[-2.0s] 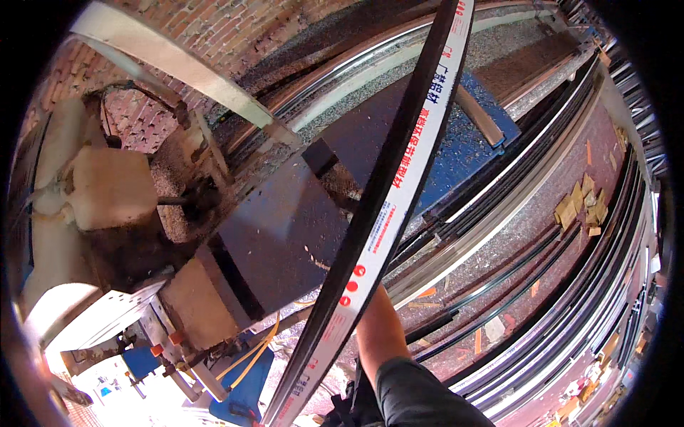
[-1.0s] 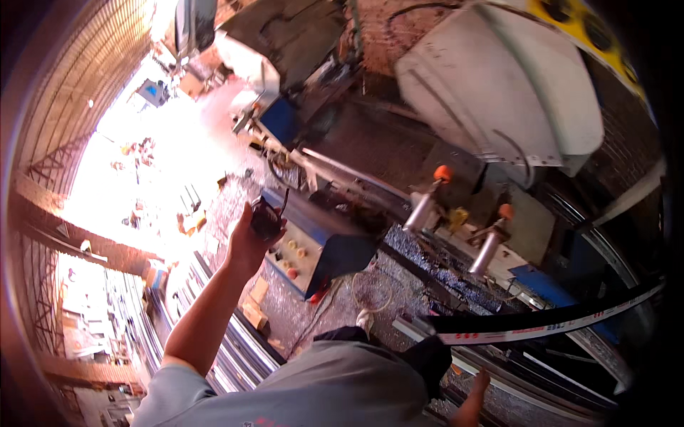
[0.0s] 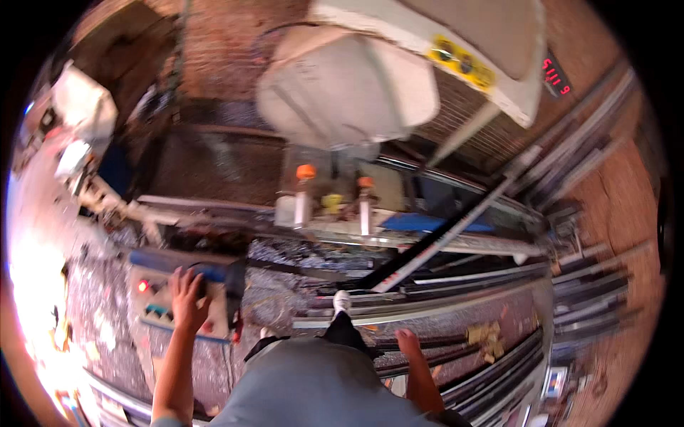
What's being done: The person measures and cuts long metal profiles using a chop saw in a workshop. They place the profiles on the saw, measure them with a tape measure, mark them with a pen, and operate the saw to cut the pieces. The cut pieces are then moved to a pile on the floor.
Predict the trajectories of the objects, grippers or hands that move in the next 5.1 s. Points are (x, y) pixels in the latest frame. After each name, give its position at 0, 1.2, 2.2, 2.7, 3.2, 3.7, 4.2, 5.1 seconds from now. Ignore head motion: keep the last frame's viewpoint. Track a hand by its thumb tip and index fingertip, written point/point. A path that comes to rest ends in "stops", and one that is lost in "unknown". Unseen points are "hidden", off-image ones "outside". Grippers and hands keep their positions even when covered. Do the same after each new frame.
long black metal profile with white label film: (449, 233) (446, 234) (225, 150) (202, 126) (197, 137) (243, 131) (243, 131) (224, 146)
left hand: (208, 298)/(200, 274) (384, 292)/(376, 261) (190, 389)/(170, 379) (242, 426)/(236, 426) outside (154, 394)/(151, 389) (117, 321)/(114, 311) (140, 144)/(144, 152)
right hand: (397, 331)/(399, 330) (468, 228)/(464, 222) (333, 211)/(315, 149) (201, 147)/(193, 109) (200, 152)/(191, 119) (187, 223)/(183, 214) (207, 346)/(209, 343) (209, 380)/(218, 377)

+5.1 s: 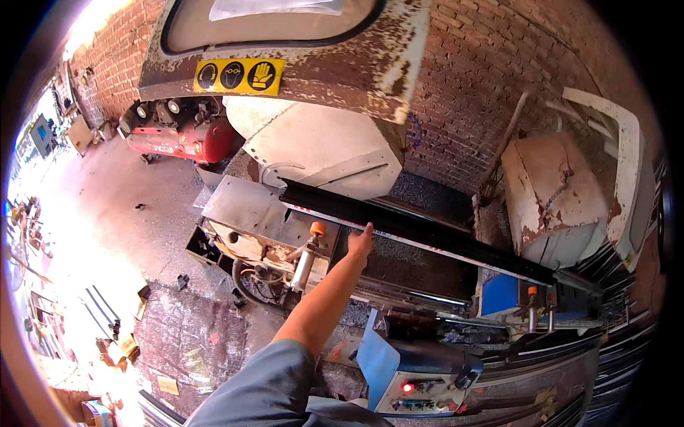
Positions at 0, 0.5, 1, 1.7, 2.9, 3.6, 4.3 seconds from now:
long black metal profile with white label film: (427, 235) (426, 233) (430, 244) (440, 233) (445, 240) (456, 245) (474, 251)
left hand: (371, 224)/(364, 231) (369, 223)/(362, 231) (366, 225)/(365, 231) (377, 217)/(375, 222) (382, 220)/(378, 225) (403, 249)/(397, 237) (417, 248)/(420, 214)
right hand: outside outside outside (419, 412)/(427, 413) (418, 402)/(410, 408) (422, 404)/(427, 405) (417, 407)/(421, 406)

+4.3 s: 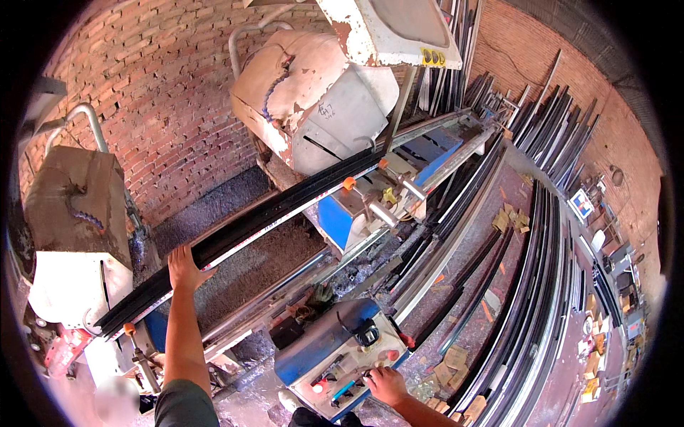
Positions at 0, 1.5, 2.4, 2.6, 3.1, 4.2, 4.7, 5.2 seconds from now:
long black metal profile with white label film: (248, 226) (213, 249) stops
left hand: (212, 271)/(186, 245) (264, 394)/(246, 374) outside outside outside outside outside unknown
right hand: (369, 379)/(372, 374) (374, 368)/(379, 352) (366, 376)/(369, 352) (379, 372)/(382, 347) (377, 372)/(378, 347) (381, 362)/(379, 338) (382, 370)/(382, 346) (380, 368)/(381, 341)

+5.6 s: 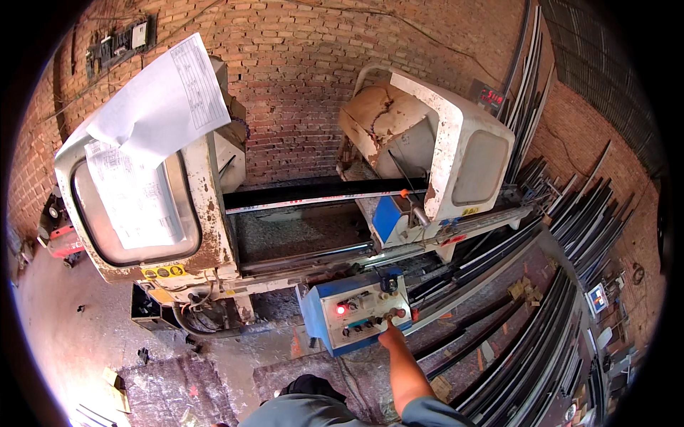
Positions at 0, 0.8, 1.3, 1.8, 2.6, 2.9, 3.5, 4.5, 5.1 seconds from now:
small black profile offcut: hidden hidden hidden hidden hidden (183, 219) (183, 219) (126, 231) hidden
short profile offcut with white label: hidden hidden hidden hidden hidden hidden (431, 199) (385, 233) (139, 226)
right hand: (383, 335)/(391, 315) (379, 318)/(384, 315) (374, 318)/(381, 316) (375, 323)/(381, 315) (401, 276)/(401, 275) (414, 225)/(416, 226) (424, 203)/(433, 204) (381, 259)/(384, 254) (142, 233)/(145, 233)

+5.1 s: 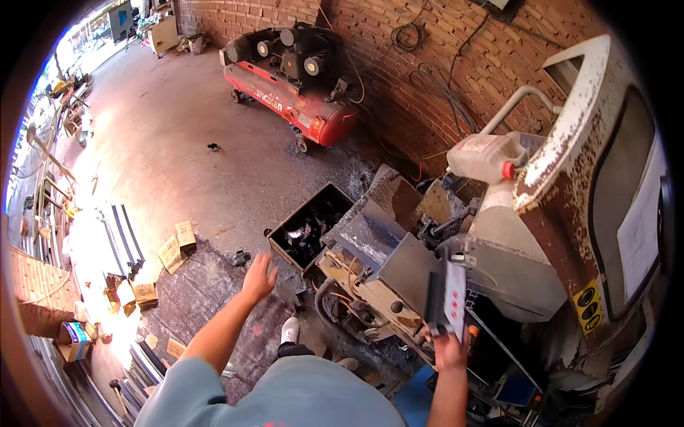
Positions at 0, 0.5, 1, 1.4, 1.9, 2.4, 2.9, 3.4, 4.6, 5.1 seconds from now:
long black metal profile with white label film: (508, 344) (508, 344) (508, 344) (508, 344) (502, 341) (498, 344) (504, 374) (485, 387) (472, 378) (472, 378)
black tape measure with green blade: outside outside outside outside outside outside outside outside (438, 408) (424, 396)
left hand: (277, 271)/(272, 258) (227, 350)/(223, 345) (246, 300)/(242, 297) (280, 314)/(276, 312) (338, 369)/(336, 366) (461, 362)/(465, 357) (474, 369)/(497, 355) (454, 370)/(457, 362) (471, 405)/(456, 403) (453, 412)/(444, 398)
right hand: (449, 323)/(444, 313) (361, 241)/(361, 234) (455, 368)/(450, 366) (506, 359)/(501, 368) (518, 337)/(512, 361) (522, 357)/(512, 349) (521, 385)/(510, 372) (500, 402)/(491, 391) (458, 415)/(463, 404) (482, 415)/(484, 414)

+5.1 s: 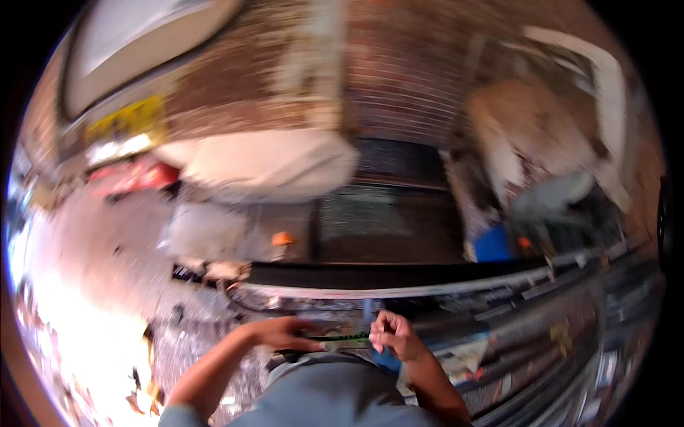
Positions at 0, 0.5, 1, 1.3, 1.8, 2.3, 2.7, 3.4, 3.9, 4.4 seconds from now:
long black metal profile with white label film: (406, 279) (406, 279) (406, 279) (419, 264) (419, 267) (401, 276) (407, 275) (408, 277) (403, 278) (403, 278)
black tape measure with green blade: (294, 342) (286, 342) (266, 308) (268, 310) (266, 308) (259, 305) (216, 301) (214, 303) (185, 303) (202, 311)
left hand: (314, 351)/(315, 334) (289, 327)/(277, 329) (270, 302)/(257, 306) (281, 299)/(267, 302) (276, 295)/(263, 300) (285, 294)/(270, 296) (229, 281)/(220, 285) (211, 282)/(207, 285) (200, 297)/(198, 300) (214, 320)/(218, 314)
right hand: (378, 336)/(387, 331) (417, 298)/(405, 308) (491, 269)/(482, 273) (494, 271)/(484, 273) (493, 273)/(482, 274) (408, 291)/(393, 291) (426, 290)/(406, 290) (432, 289)/(412, 288) (450, 305)/(433, 296) (466, 324)/(454, 319)

